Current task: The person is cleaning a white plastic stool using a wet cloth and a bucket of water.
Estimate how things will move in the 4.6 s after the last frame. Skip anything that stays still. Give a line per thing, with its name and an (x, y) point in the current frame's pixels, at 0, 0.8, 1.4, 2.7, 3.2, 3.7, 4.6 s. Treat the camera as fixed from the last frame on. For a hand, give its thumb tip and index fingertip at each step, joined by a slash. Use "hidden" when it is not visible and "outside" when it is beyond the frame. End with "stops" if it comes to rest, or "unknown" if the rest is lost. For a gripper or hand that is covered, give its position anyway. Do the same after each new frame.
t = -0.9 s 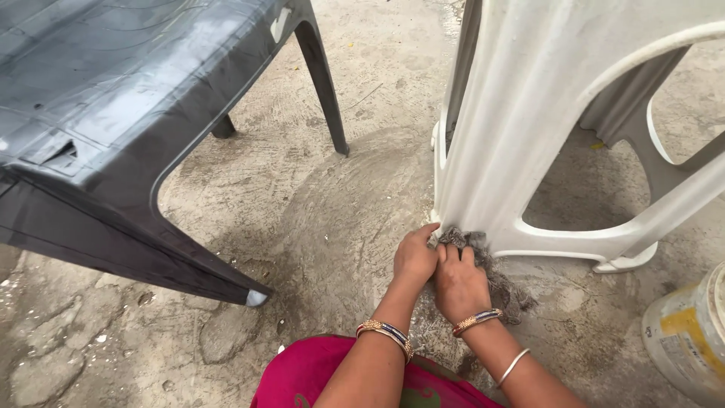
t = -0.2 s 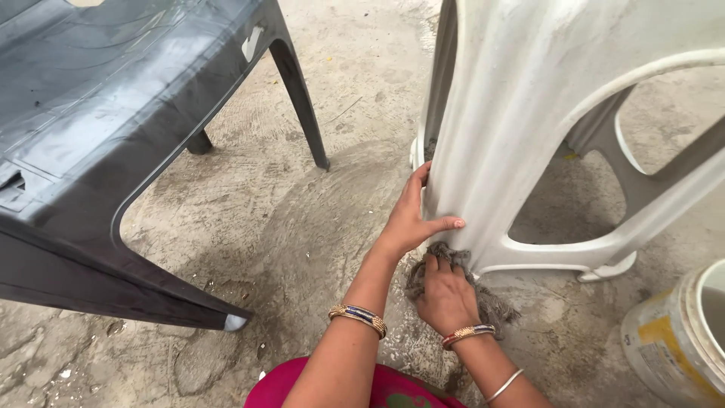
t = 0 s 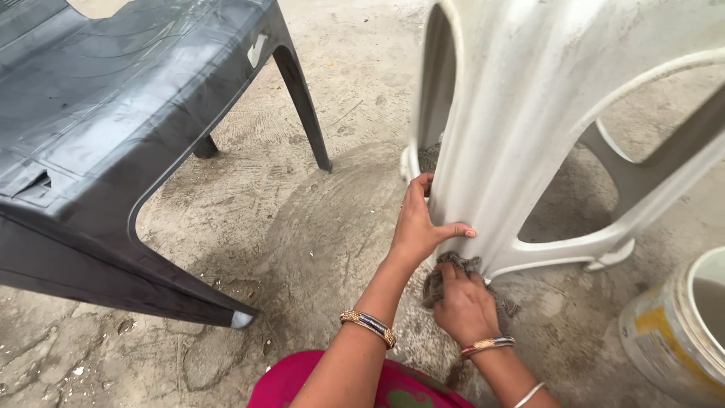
white plastic stool: (538, 119) (501, 155) (502, 159) (504, 175) (502, 179) stops
grey wet cloth: (459, 279) (542, 348) (535, 347) (557, 318) (560, 313) (546, 327) (541, 341)
left hand: (476, 234)/(431, 175) (496, 310)/(472, 274) (479, 314)/(471, 275) (499, 324)/(478, 275) (506, 312)/(477, 273) (504, 307)/(473, 269) (500, 306)/(475, 272)
right hand: (444, 303)/(442, 266) (532, 385)/(534, 330) (527, 389)/(530, 336) (541, 345)/(558, 301) (535, 347)/(556, 302) (544, 357)/(544, 309) (536, 377)/(520, 340)

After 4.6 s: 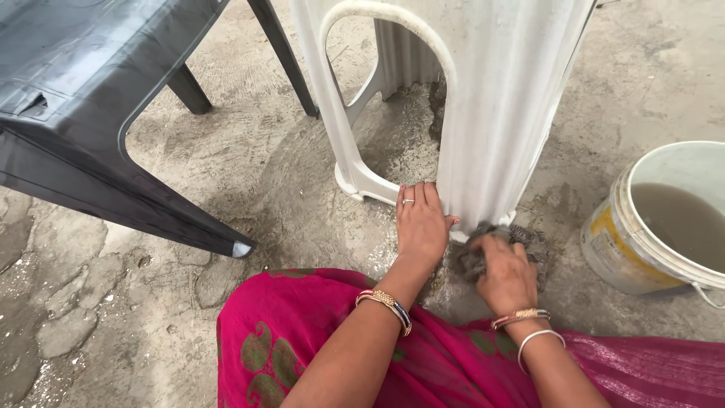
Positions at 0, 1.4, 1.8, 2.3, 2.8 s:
grey wet cloth: (494, 246) (473, 253) (503, 242) stops
right hand: (490, 277)/(477, 247) (480, 275)/(470, 249) (492, 270)/(488, 241) (491, 269)/(488, 239) (519, 250)/(507, 223)

